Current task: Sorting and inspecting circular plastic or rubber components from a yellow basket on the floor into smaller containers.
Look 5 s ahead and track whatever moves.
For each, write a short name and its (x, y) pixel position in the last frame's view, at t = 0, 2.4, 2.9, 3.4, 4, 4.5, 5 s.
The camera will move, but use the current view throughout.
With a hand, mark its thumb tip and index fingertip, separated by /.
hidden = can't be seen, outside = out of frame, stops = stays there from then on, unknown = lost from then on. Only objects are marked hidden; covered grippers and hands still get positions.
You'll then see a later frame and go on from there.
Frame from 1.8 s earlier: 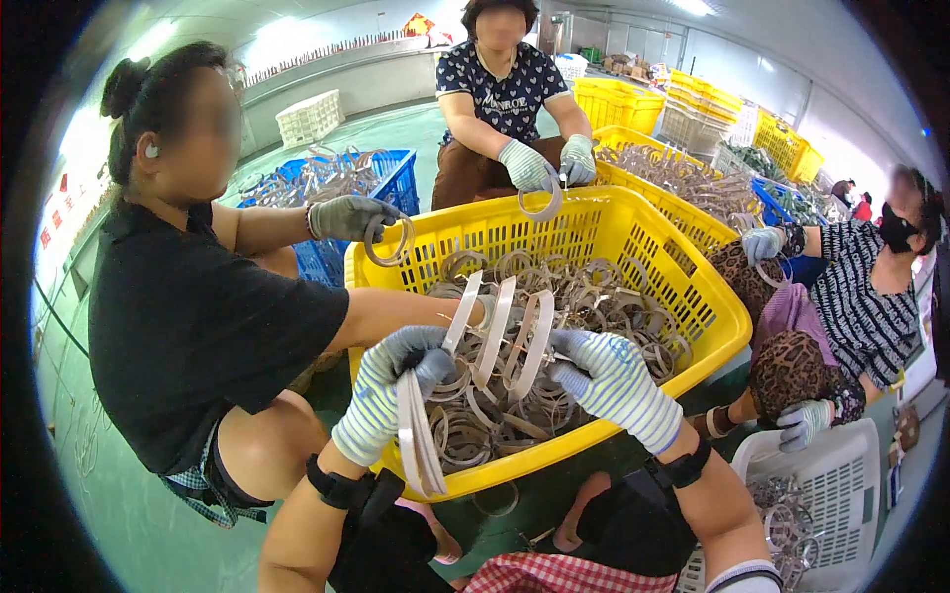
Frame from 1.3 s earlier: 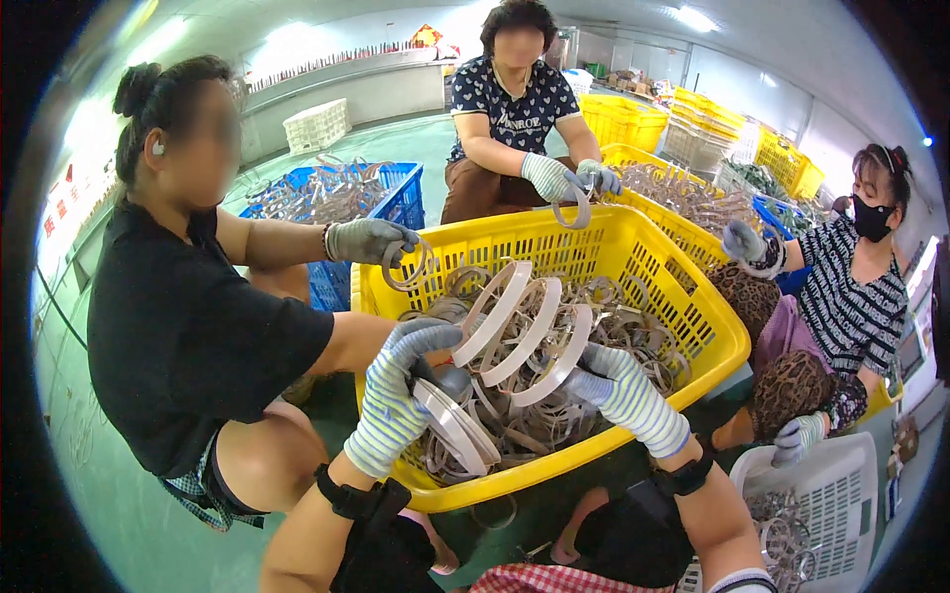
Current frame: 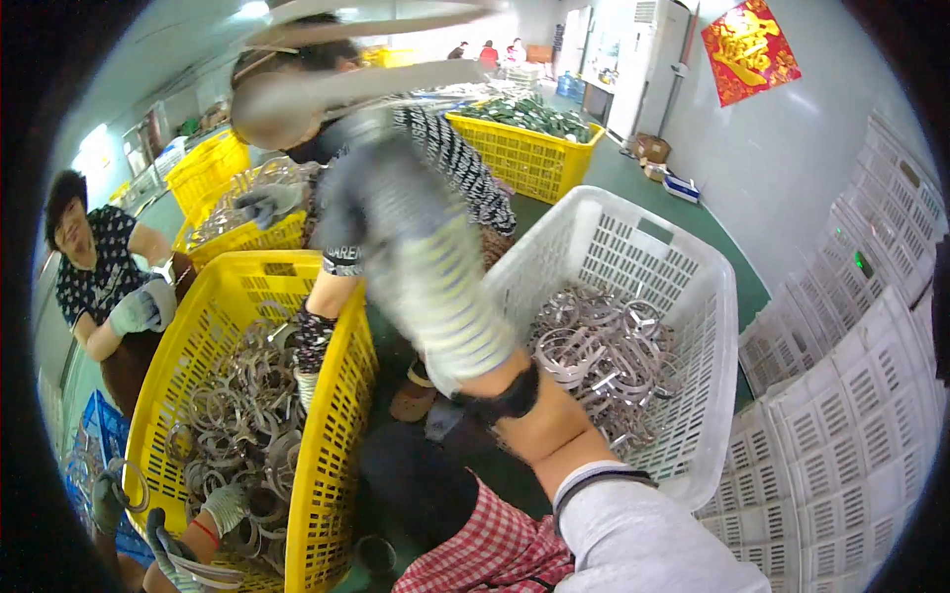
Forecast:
large gray ring: (200, 571) (165, 540) (173, 517) (213, 499) (213, 529) (196, 575) (197, 582)
large gray ring: (196, 574) (166, 544) (174, 522) (214, 504) (214, 534) (198, 578) (199, 585)
large gray ring: (192, 577) (167, 547) (176, 527) (214, 510) (215, 539) (199, 581) (201, 588)
three-pronged wire rack: hidden hidden (225, 390) (192, 460) (164, 476) (190, 497) (201, 455)
left hand: (152, 541)/(145, 531) (144, 535)/(138, 521) (134, 501)/(150, 485) (182, 492)/(191, 484) (173, 499)/(174, 487) (184, 525)/(194, 511) (141, 520)/(159, 504)
right hand: (348, 190)/(334, 182) (198, 439)/(209, 436) (208, 377)/(214, 388) (171, 404)/(178, 417) (174, 447)/(173, 447) (210, 499)/(179, 476) (204, 465)/(189, 445)

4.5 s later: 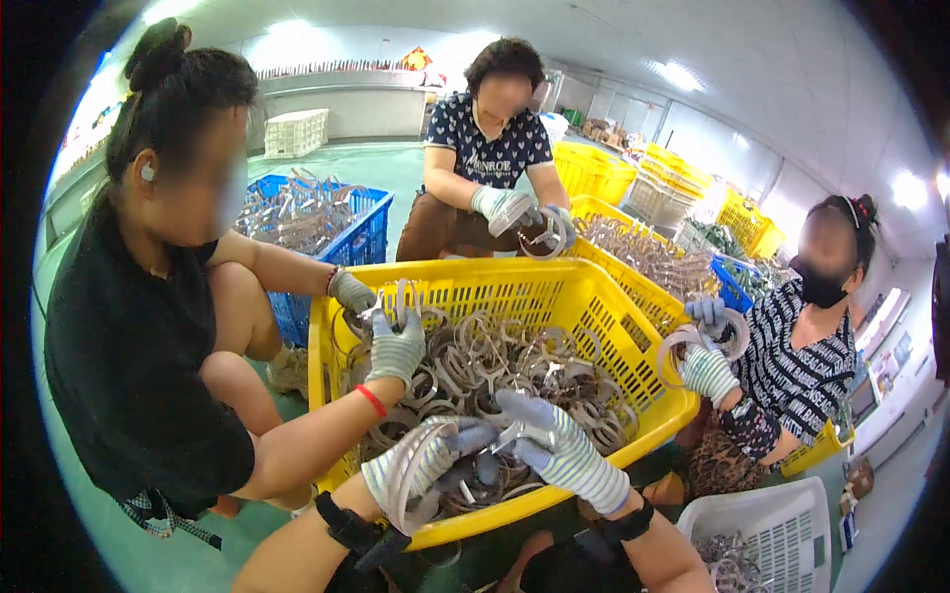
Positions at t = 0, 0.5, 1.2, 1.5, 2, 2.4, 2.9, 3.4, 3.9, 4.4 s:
large gray ring: (419, 471) (400, 469) (397, 462) (386, 465) (407, 503) (385, 470) (404, 465) (468, 482) (489, 433) (510, 419)
large gray ring: (416, 474) (397, 472) (395, 465) (383, 468) (405, 506) (382, 473) (400, 467) (462, 482) (482, 433) (443, 407)
large gray ring: (413, 477) (395, 475) (392, 467) (381, 471) (402, 509) (379, 476) (396, 469) (456, 483) (475, 434) (435, 408)
three-pronged wire rack: (512, 433) (530, 409) (522, 405) (525, 418) (555, 394) (557, 437) (545, 447) (516, 464) (549, 449) (578, 415)
left hand: (501, 453)/(509, 449) (434, 380)/(458, 390) (416, 371)/(439, 367) (420, 379)/(437, 376) (442, 410)/(463, 411) (427, 385)/(443, 385) (437, 397)/(446, 400) (450, 438)/(456, 410) (500, 491)/(497, 471) (473, 470)/(480, 445)
right hand: (514, 449)/(504, 401) (526, 419)/(523, 388) (533, 416)/(520, 397) (524, 432)/(504, 420) (561, 401)/(559, 404) (562, 434)/(531, 455) (535, 474)/(533, 485) (486, 480)/(470, 484) (529, 424)/(513, 434) (562, 399)/(538, 406)

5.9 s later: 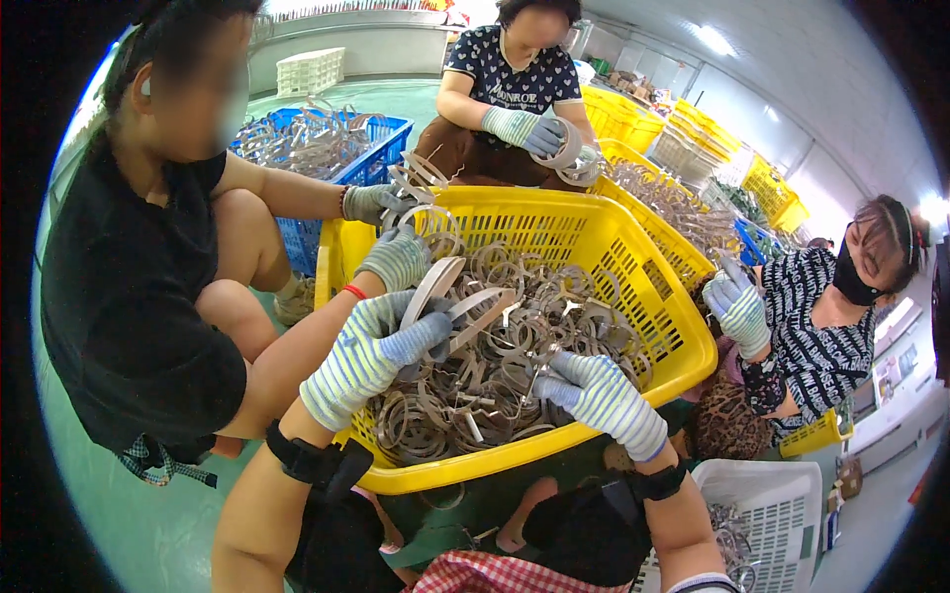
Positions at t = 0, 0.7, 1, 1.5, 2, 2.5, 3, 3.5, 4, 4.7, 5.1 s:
large gray ring: (478, 319) (514, 289) (545, 267) (528, 288) (531, 298) (534, 304) (531, 304) (528, 323) (524, 318) (545, 297) (530, 317)
large gray ring: (436, 296) (453, 304) (399, 281) (468, 313) (428, 299) (443, 311) (433, 305) (443, 306) (431, 309) (406, 296) (432, 299)
large gray ring: (425, 296) (444, 306) (391, 285) (424, 339) (378, 357) (380, 386) (382, 345) (384, 360) (385, 346) (371, 327) (379, 329)
three-pronged wire rack: (537, 368) (573, 334) (573, 323) (554, 340) (542, 355) (546, 348) (540, 360) (534, 355) (533, 360) (552, 328) (535, 351)
left hand: (441, 317)/(449, 326) (478, 351)/(478, 318) (441, 314)/(425, 247) (503, 385)/(491, 310) (471, 364)/(442, 260) (507, 394)/(489, 307) (490, 388)/(466, 277) (496, 389)/(489, 328) (494, 387)/(474, 299) (476, 357)/(449, 283) (484, 372)/(473, 310)
right hand: (539, 389)/(543, 372) (569, 344)/(573, 348) (576, 334)/(562, 345) (557, 352)/(542, 370) (564, 363)/(518, 381) (559, 361)/(522, 385) (558, 364)/(513, 384) (536, 369)/(516, 374) (547, 374)/(513, 387) (563, 357)/(529, 358) (560, 376)/(507, 386)

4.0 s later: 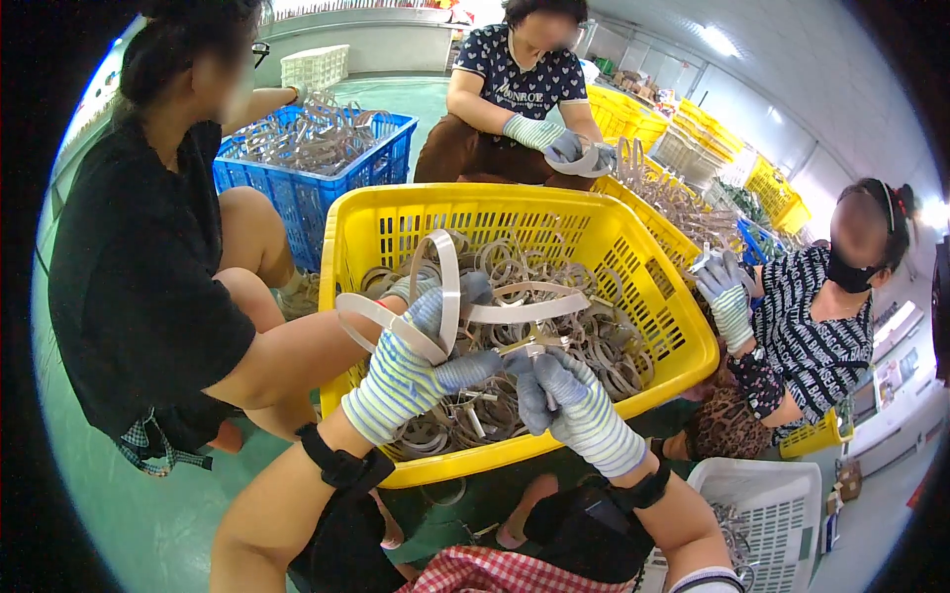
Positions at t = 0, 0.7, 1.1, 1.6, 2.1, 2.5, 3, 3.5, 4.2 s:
large gray ring: (525, 304) (546, 285) (531, 302) (527, 310) (539, 295) (529, 300) (599, 322) (604, 318) (538, 337)
large gray ring: (436, 294) (412, 280) (437, 284) (450, 286) (415, 275) (432, 275) (476, 300) (520, 349) (452, 271)
large gray ring: (390, 329) (378, 310) (385, 313) (379, 314) (384, 309) (374, 357) (380, 343) (379, 373) (332, 327)
three-pronged wire rack: (534, 345) (553, 315) (536, 335) (533, 335) (549, 322) (533, 330) (588, 339) (598, 328) (552, 343)
left hand: (496, 371)/(477, 285) (479, 340)/(453, 269) (486, 355)/(476, 296) (470, 318)/(459, 277) (467, 311)/(458, 265) (487, 345)/(474, 297) (478, 332)/(480, 329) (485, 344)/(509, 330) (415, 261)/(432, 260)
right hand: (547, 357)/(514, 372) (563, 342)/(530, 345) (560, 359)/(509, 370) (544, 348)/(520, 346) (573, 335)/(528, 351) (567, 342)/(526, 369) (562, 346)/(537, 343) (576, 328)/(558, 337) (544, 370)/(546, 334)

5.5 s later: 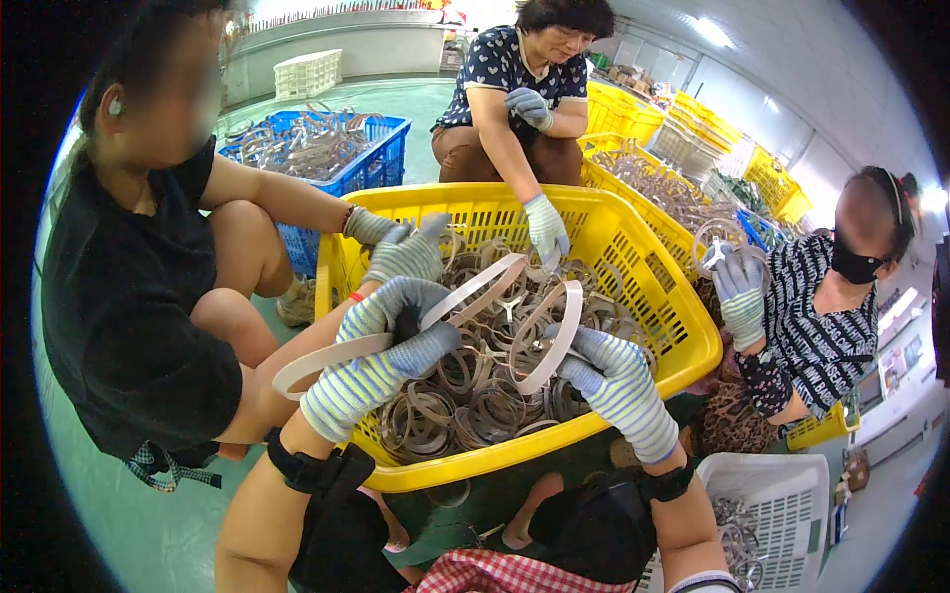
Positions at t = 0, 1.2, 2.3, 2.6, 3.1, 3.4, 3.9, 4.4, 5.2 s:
large gray ring: (546, 337) (547, 322) (548, 316) (543, 329) (624, 398) (608, 383) (635, 326) (517, 350) (550, 328)
large gray ring: (475, 292) (511, 287) (518, 279) (512, 300) (576, 410) (563, 392) (611, 312) (484, 335) (517, 306)
large gray ring: (332, 366) (374, 398) (378, 403) (377, 404) (426, 416) (439, 374) (516, 358) (442, 292) (478, 277)
three-pronged wire rack: (552, 344) (555, 332) (551, 328) (549, 338) (596, 410) (599, 387) (611, 336) (531, 352) (559, 337)
left hand: (450, 337)/(450, 304) (474, 349)/(482, 317) (490, 356)/(470, 295) (489, 360)/(464, 312) (508, 466)/(500, 471) (494, 446)/(489, 421) (490, 404)/(487, 388) (405, 272)/(426, 276) (452, 319)/(452, 291)
right hand: (561, 364)/(559, 335) (565, 338)/(562, 328) (562, 340)/(552, 356) (543, 356)/(535, 350) (489, 417)/(475, 392) (509, 393)/(497, 364) (577, 332)/(560, 342) (537, 371)/(534, 349) (577, 336)/(566, 332)

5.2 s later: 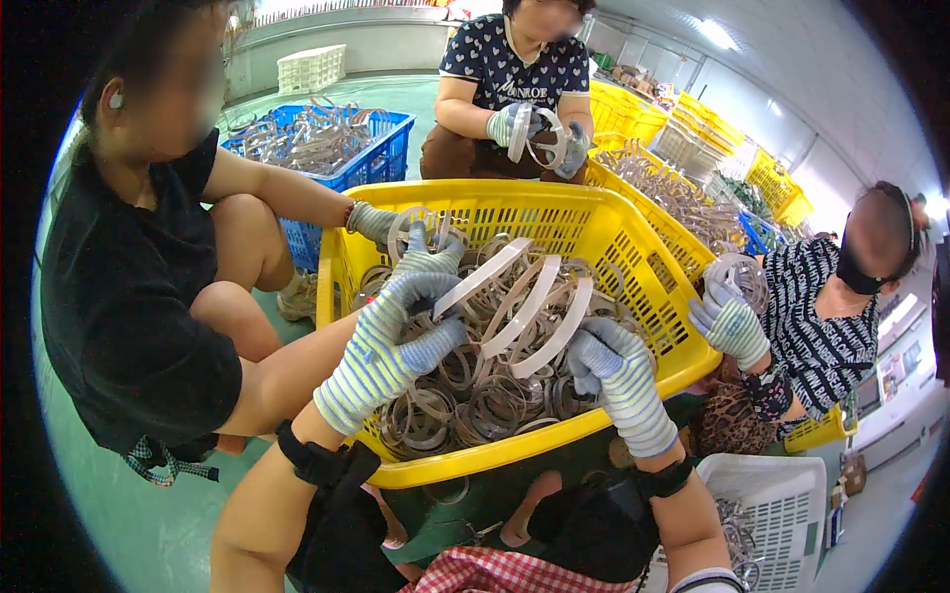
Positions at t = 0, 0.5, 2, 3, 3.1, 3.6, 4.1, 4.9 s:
left hand: (455, 319)/(455, 290) (458, 329)/(465, 285) (395, 316)/(402, 270) (472, 313)/(478, 321) (491, 314)/(491, 322) (451, 329)/(440, 330) (446, 355)/(448, 350) (510, 287)/(511, 298)
right hand: (580, 338)/(569, 334) (572, 341)/(568, 328) (724, 532)/(720, 531) (626, 292)/(597, 295) (635, 290)/(609, 293) (628, 280)/(601, 283) (622, 276)/(594, 280) (571, 339)/(573, 312)

